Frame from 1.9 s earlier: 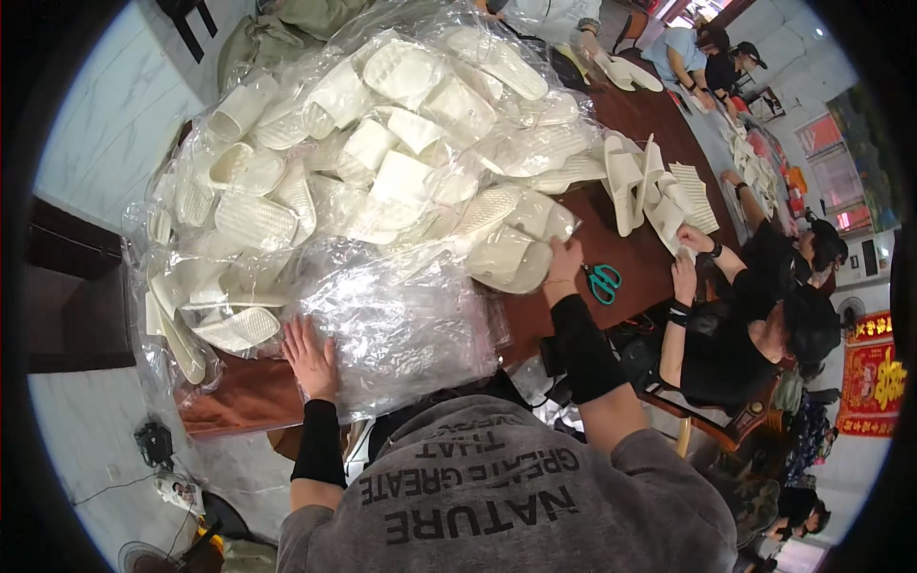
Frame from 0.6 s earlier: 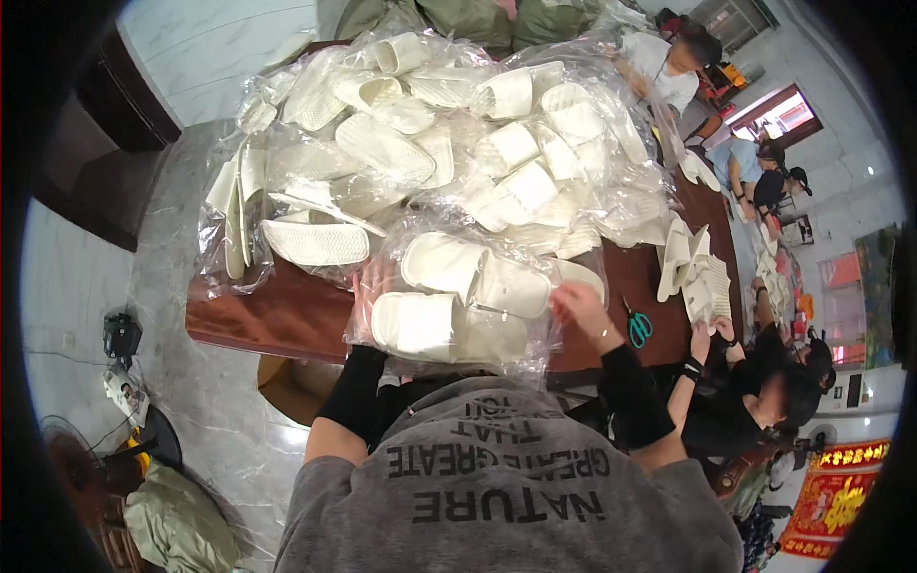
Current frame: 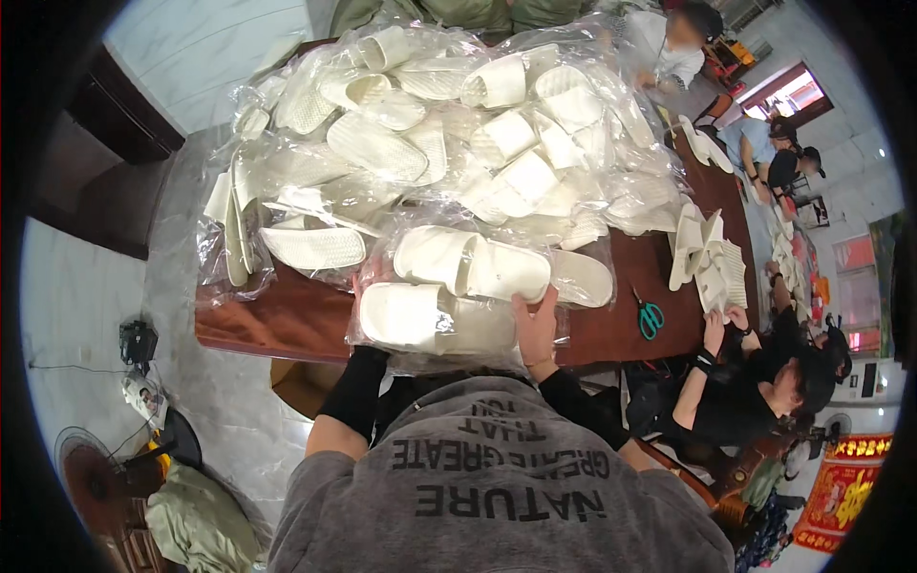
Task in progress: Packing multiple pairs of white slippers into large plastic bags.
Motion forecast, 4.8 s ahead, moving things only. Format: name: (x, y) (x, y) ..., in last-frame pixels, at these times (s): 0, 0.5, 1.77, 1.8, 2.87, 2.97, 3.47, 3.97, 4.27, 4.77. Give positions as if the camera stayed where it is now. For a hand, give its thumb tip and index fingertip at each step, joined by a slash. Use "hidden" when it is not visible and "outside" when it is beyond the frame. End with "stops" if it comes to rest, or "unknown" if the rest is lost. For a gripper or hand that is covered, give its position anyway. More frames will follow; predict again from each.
pair of white slippers: (458, 289) (466, 292) (509, 303) (516, 307) (683, 243) stops
pair of white slippers: (577, 279) (577, 279) hidden hidden (559, 278) (559, 277) (678, 310) (453, 292) stops
clear plastic bag: (458, 294) (455, 294) (481, 291) (484, 294) (476, 303) (476, 303) (476, 303) hidden hidden hidden
clear plastic bag: hidden hidden hidden hidden (530, 275) (531, 274) (674, 306) (465, 295) stops
left hand: (356, 279)/(375, 255) (396, 294)/(388, 260) (399, 277)/(399, 251) (400, 277)/(400, 251) (393, 275)/(393, 248) (394, 276)/(394, 249) (399, 275)/(401, 247) (405, 286)/(399, 254) stops
right hand: (518, 294)/(534, 286) (533, 285)/(546, 285) (569, 303)/(581, 310) (583, 306)/(595, 312) (595, 278)/(596, 272) (586, 270)/(586, 267) (697, 307)/(708, 294) (522, 307)/(521, 300) (544, 294)/(547, 292) (522, 293)/(525, 290)

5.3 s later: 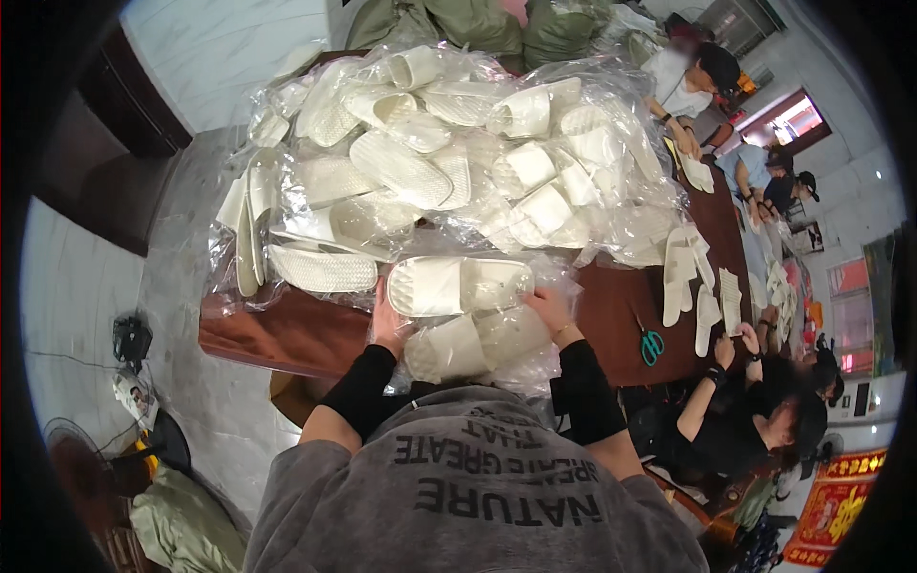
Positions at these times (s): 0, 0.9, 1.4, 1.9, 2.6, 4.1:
pair of white slippers: (467, 312) (472, 317) (580, 338) (703, 274) (691, 266) (691, 266)
pair of white slippers: hidden (651, 235) (651, 235) (651, 235) (648, 229) (475, 315)
clear plastic bag: hidden hidden hidden (620, 230) (632, 227) (478, 317)
right hand: (520, 295)/(523, 297) (521, 312)/(527, 323) (626, 329)/(628, 334) (732, 296)/(722, 303) (657, 234)/(654, 240) (537, 332)/(540, 328)

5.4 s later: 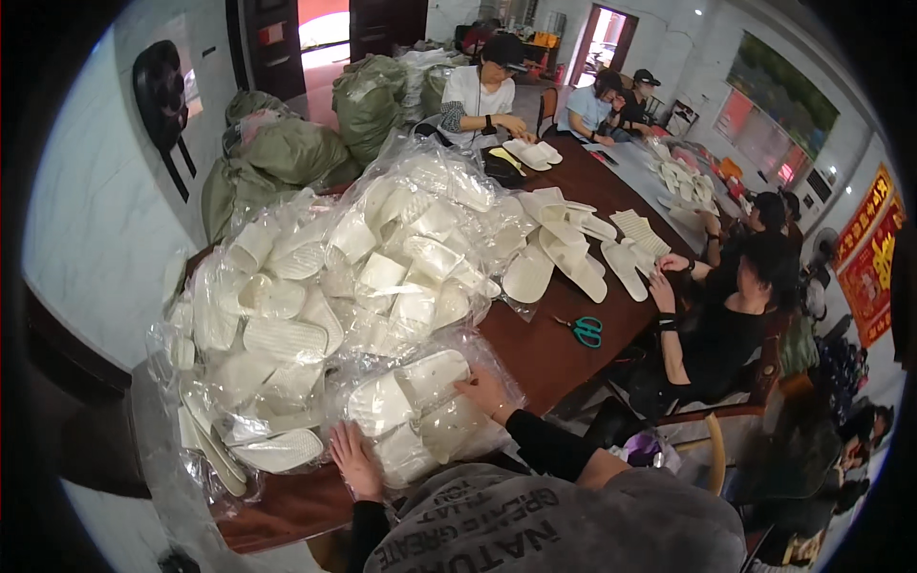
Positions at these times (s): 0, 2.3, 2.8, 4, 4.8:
pair of white slippers: (420, 413) (543, 209) stops
pair of white slippers: (526, 272) (526, 272) (540, 242) (404, 389) (404, 389)
clear plastic bag: (523, 275) (523, 275) (539, 240) (425, 212) (381, 397)
left hand: (360, 444)/(351, 424) (356, 447)/(342, 430) (357, 446)/(344, 429) (366, 444)/(351, 425) (352, 441)/(317, 424)
right hand: (453, 386)/(460, 376) (535, 286)/(536, 293) (573, 219)/(568, 220) (534, 225)/(524, 236) (418, 361)/(428, 366)

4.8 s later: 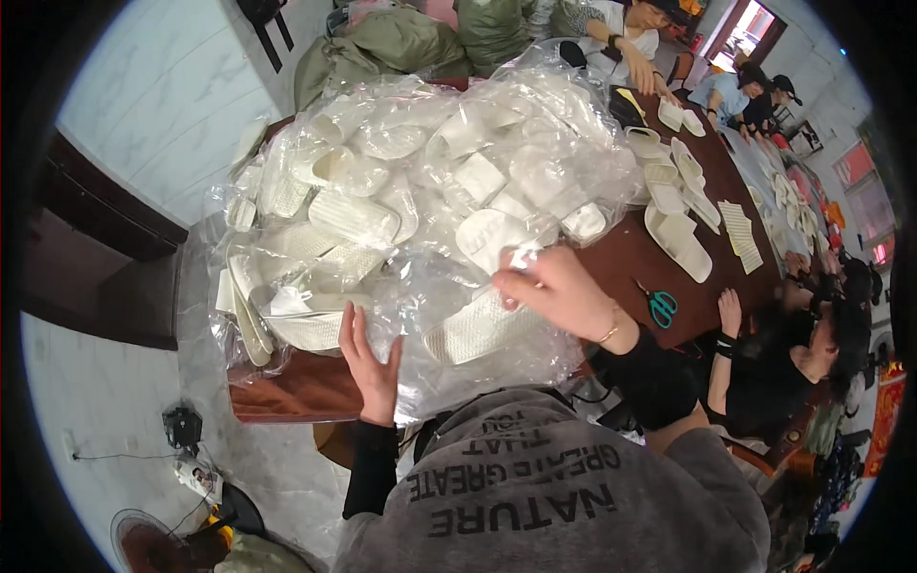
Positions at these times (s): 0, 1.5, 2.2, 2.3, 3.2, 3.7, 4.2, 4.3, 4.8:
pair of white slippers: (476, 324) (668, 184) (671, 234) stops
clear plastic bag: (444, 308) (457, 326) (461, 319) (464, 322) (480, 325) (465, 330) (462, 329) (464, 326) (483, 322)
left hand: (393, 337)/(361, 311) (367, 355)/(376, 351) (363, 346)/(372, 340) (360, 345)/(371, 340) (375, 325)/(387, 320) (379, 364)/(385, 364) (427, 348)/(412, 316) (430, 348)/(412, 316) (447, 343)/(427, 311)
right hand: (498, 278)/(506, 286) (715, 188)/(713, 178) (535, 338)/(520, 311) (535, 335)/(522, 310) (595, 270)/(583, 255) (508, 331)/(503, 290) (503, 325)/(492, 291) (508, 323)/(497, 293) (524, 351)/(512, 330)

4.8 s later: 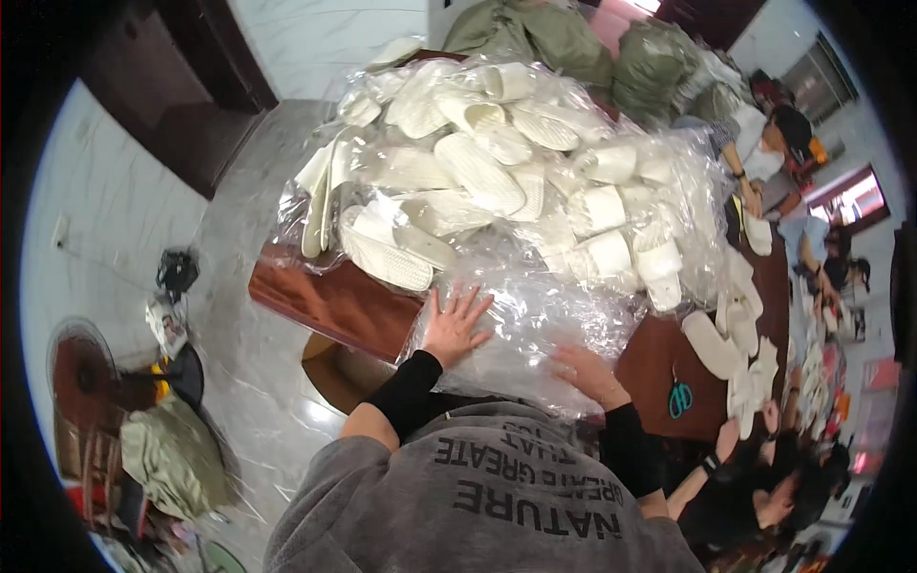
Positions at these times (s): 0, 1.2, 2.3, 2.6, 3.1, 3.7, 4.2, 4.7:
pair of white slippers: (390, 246) (381, 223) (512, 326) (520, 329) stops
clear plastic bag: (393, 246) (403, 217) (521, 314) (539, 327) (529, 330) stops
left hand: (489, 333)/(488, 295) (491, 332)/(488, 295) (461, 301)/(461, 278) (464, 301)/(462, 283) (464, 300)/(464, 289) (464, 297)/(464, 286) (460, 302)/(464, 297) (461, 292)/(466, 289)
right hand: (553, 374)/(552, 350) (453, 180)/(448, 175) (578, 280)/(574, 273) (670, 318)/(654, 317) (631, 340)/(631, 332) (577, 360)/(580, 334) (556, 360)/(562, 336) (553, 364)/(560, 331)

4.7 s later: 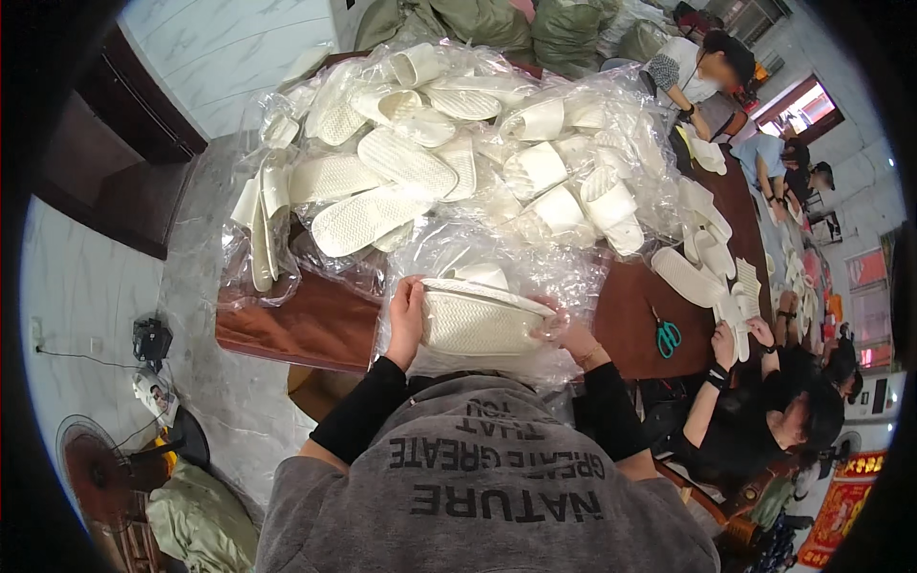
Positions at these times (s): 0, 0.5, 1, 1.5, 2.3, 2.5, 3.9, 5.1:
pair of white slippers: (483, 312) (499, 323) (584, 313) (525, 315) (717, 229) (694, 239) stops
pair of white slippers: (612, 211) (612, 211) (612, 211) (612, 211) (612, 211) (612, 211) (472, 298) (470, 304)
clear plastic bag: hidden hidden hidden (620, 213) (620, 213) (620, 213) (506, 298) (505, 302)
left hand: (419, 285)/(424, 280) (410, 302)/(400, 282) (447, 302)/(440, 265) (447, 306)/(442, 267) unknown
right hand: (529, 334)/(529, 300) (549, 330)/(546, 311) (626, 330)/(629, 320) (581, 332)/(578, 306) (713, 266)/(720, 274) (671, 243)/(675, 246) (542, 299)/(532, 280) (516, 326)/(513, 303)

